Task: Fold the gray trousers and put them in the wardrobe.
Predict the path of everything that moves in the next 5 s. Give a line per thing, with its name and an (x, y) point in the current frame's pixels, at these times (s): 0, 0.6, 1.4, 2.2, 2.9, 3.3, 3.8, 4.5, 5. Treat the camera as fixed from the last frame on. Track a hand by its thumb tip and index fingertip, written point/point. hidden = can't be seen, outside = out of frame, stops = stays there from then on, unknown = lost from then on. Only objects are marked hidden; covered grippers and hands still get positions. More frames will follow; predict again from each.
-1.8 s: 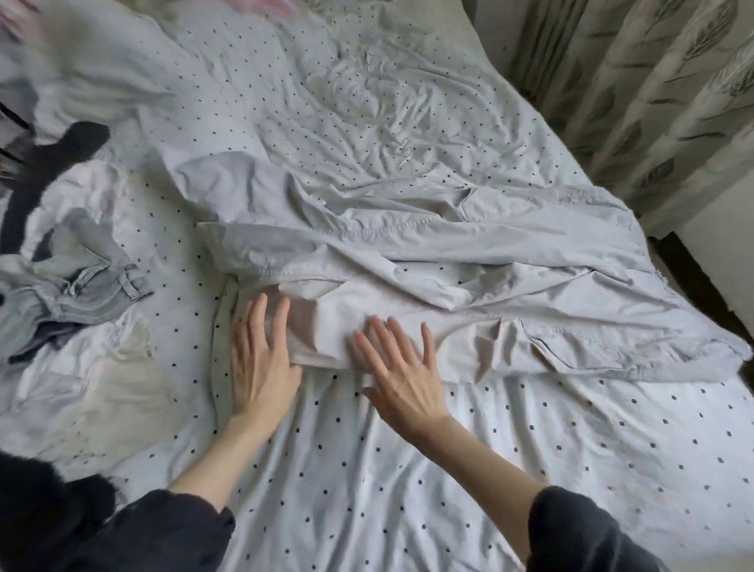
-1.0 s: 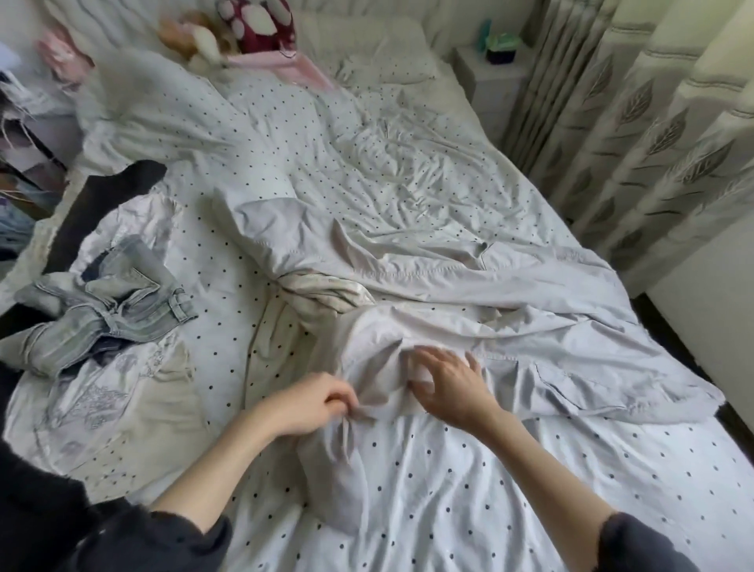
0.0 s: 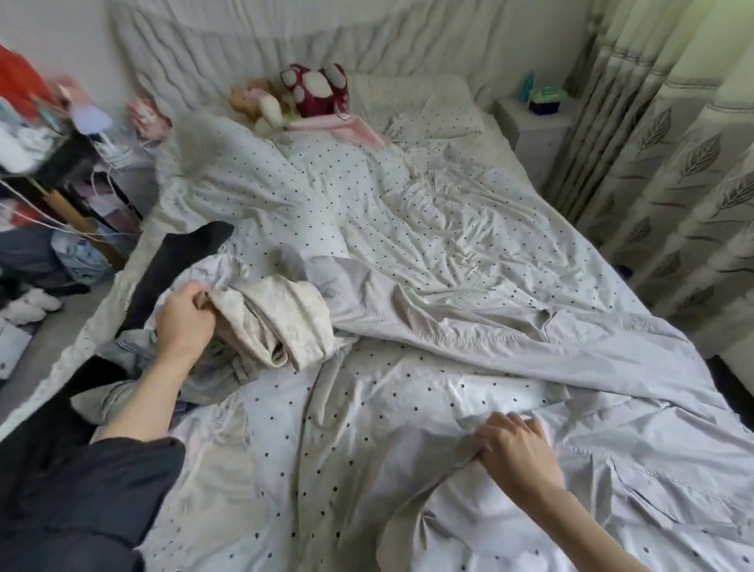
light gray trousers: (589, 419) (538, 422) (522, 424) (471, 420) (475, 420) (496, 413) (501, 360) (518, 320) (481, 379)
cream patterned garment: (273, 321) (227, 329) stops
left hand: (203, 309)/(216, 297) (350, 472)/(348, 454) (272, 372)/(267, 349) (281, 455)/(270, 469) (238, 465)/(223, 469) (302, 379)/(299, 374) (336, 292)/(311, 310) (334, 206)/(332, 205) (265, 353)/(269, 366)
right hand: (479, 456)/(473, 447) (411, 439)/(404, 401) (371, 507)/(372, 488) (361, 422)/(358, 419) (356, 496)/(362, 436) (394, 385)/(389, 349) (399, 336)/(403, 327) (444, 261)/(436, 256) (409, 400)/(400, 382)

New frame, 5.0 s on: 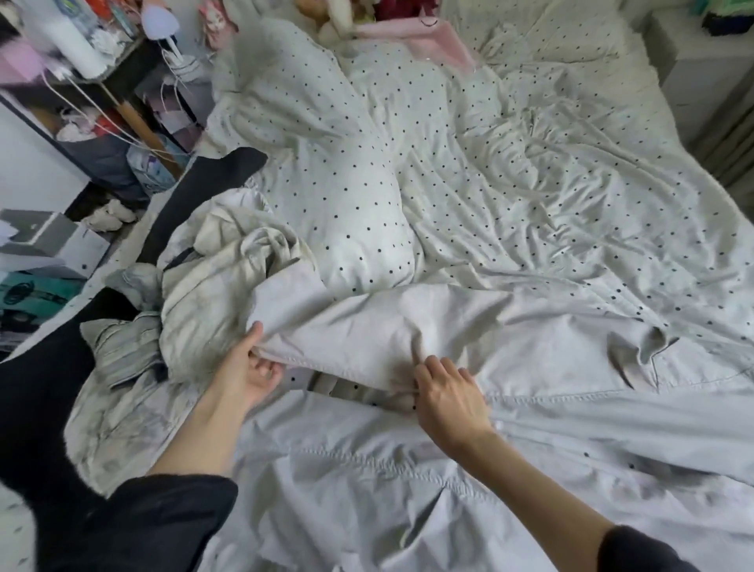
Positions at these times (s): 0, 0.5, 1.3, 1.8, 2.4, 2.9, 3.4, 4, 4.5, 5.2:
light gray trousers: (542, 419) (566, 366) (544, 406) (554, 458) (554, 458) (591, 488) (671, 454) (603, 405) (570, 407) (614, 383)
left hand: (265, 322)/(267, 340) (267, 205)/(277, 214) (232, 294)/(245, 289) (300, 408)/(293, 386) outside outside outside (636, 294)/(638, 290) (587, 304)/(571, 294) (441, 473)/(430, 395)
right hand: (433, 421)/(425, 398) (440, 289)/(434, 284) (385, 376)/(394, 341) (417, 498)/(415, 443) outside outside outside outside (742, 345)/(740, 318) (566, 408)/(556, 362)

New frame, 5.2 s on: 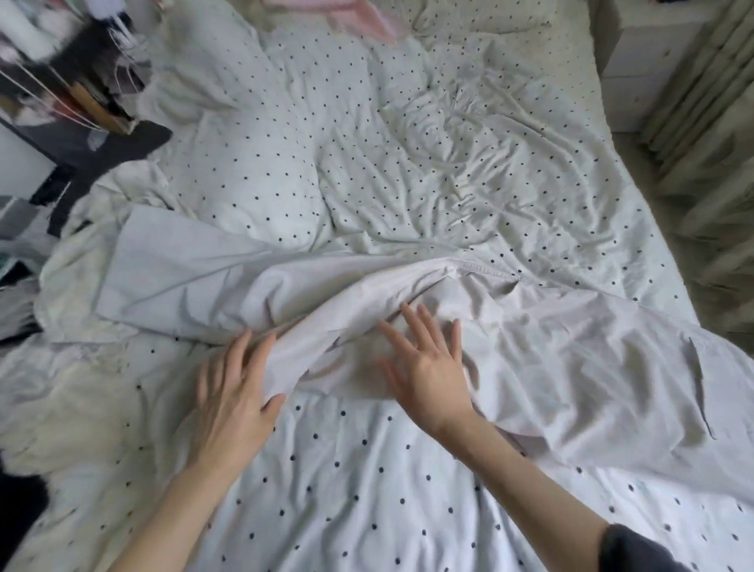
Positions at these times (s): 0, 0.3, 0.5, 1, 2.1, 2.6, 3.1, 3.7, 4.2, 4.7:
light gray trousers: (483, 342) (433, 335) (415, 330) (390, 328) (377, 319) (388, 324) (386, 318) (390, 323) (379, 336) (392, 328)
left hand: (276, 414)/(268, 345) (213, 400)/(213, 397) (194, 339)/(196, 336) (199, 391)/(195, 338) (182, 368)/(178, 336) (199, 360)/(205, 319) (165, 327)/(164, 323) (137, 298)/(142, 303) (162, 345)/(162, 339) (150, 351)/(155, 325)
right hand: (379, 353)/(379, 313) (303, 387)/(277, 340) (277, 352)/(260, 304) (240, 309)/(248, 307) (229, 327)/(239, 319) (237, 325)/(240, 316) (255, 313)/(259, 305) (227, 290)/(235, 291) (188, 316)/(195, 305) (191, 302)/(191, 289)

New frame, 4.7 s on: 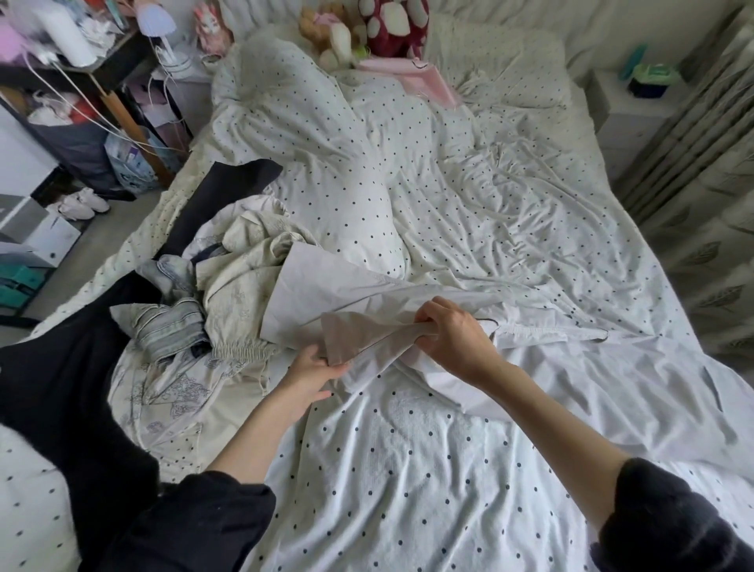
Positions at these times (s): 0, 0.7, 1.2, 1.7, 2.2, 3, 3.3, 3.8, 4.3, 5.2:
light gray trousers: (518, 354) (499, 355) (462, 316) (434, 326) (437, 328) (534, 340) (565, 353) (531, 334) (535, 331) (546, 335)
left hand: (349, 368)/(328, 346) (284, 292)/(286, 282) (316, 234)/(303, 225) (299, 265)/(284, 260) (304, 299)/(292, 307) (441, 303)/(440, 303) (446, 329)/(452, 322) (433, 358)/(425, 332) (439, 357)/(440, 358) (453, 359)/(465, 355)
right hand: (423, 332)/(417, 322) (383, 305)/(393, 313) (366, 252)/(371, 231) (332, 309)/(341, 279) (341, 333)/(347, 305) (473, 326)/(464, 314) (491, 330)/(485, 320) (453, 301)/(453, 299) (440, 272)/(437, 288) (486, 283)/(482, 278)

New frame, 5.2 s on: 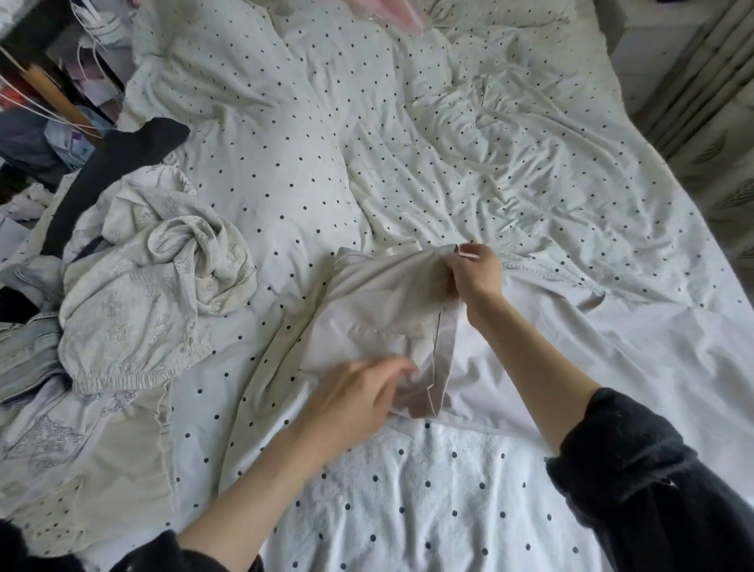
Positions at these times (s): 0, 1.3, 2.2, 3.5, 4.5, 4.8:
light gray trousers: (536, 330) (524, 464) (634, 477) (732, 452) (572, 406) (673, 405)
left hand: (398, 376)/(417, 367) (235, 444)/(236, 394) (567, 557)/(549, 508) outside (517, 364)/(486, 333) (753, 383)/(669, 310)
right hand: (452, 258)/(447, 251) (328, 440)/(337, 386) (594, 486)/(553, 479) outside/(752, 402) (575, 456)/(562, 386) outside/(702, 420)

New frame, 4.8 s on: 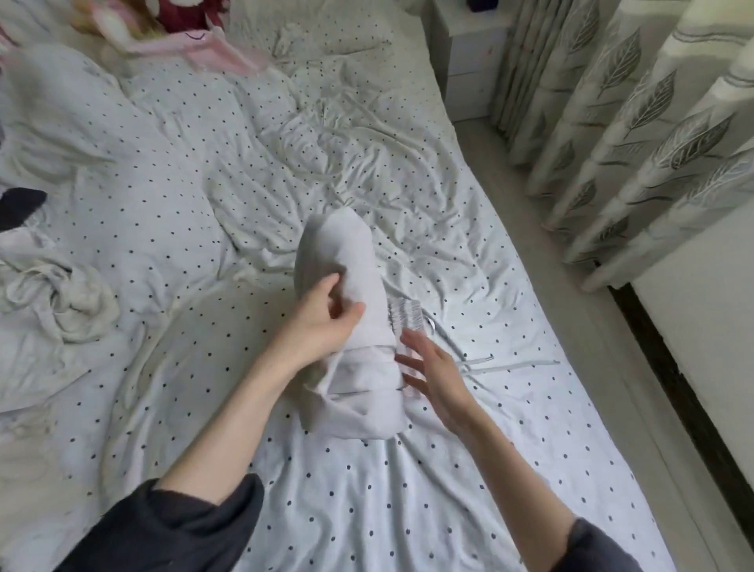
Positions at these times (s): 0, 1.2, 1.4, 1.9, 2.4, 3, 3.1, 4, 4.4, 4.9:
light gray trousers: (351, 324) (410, 344) (416, 344) (505, 402) hidden hidden hidden hidden hidden hidden
left hand: (362, 299)/(338, 266) (368, 328)/(365, 339) (369, 326)/(367, 331) (440, 356)/(438, 344) unknown
right hand: (413, 331)/(397, 332) (462, 333)/(467, 339) (471, 331)/(479, 334) (605, 425)/(614, 436) unknown

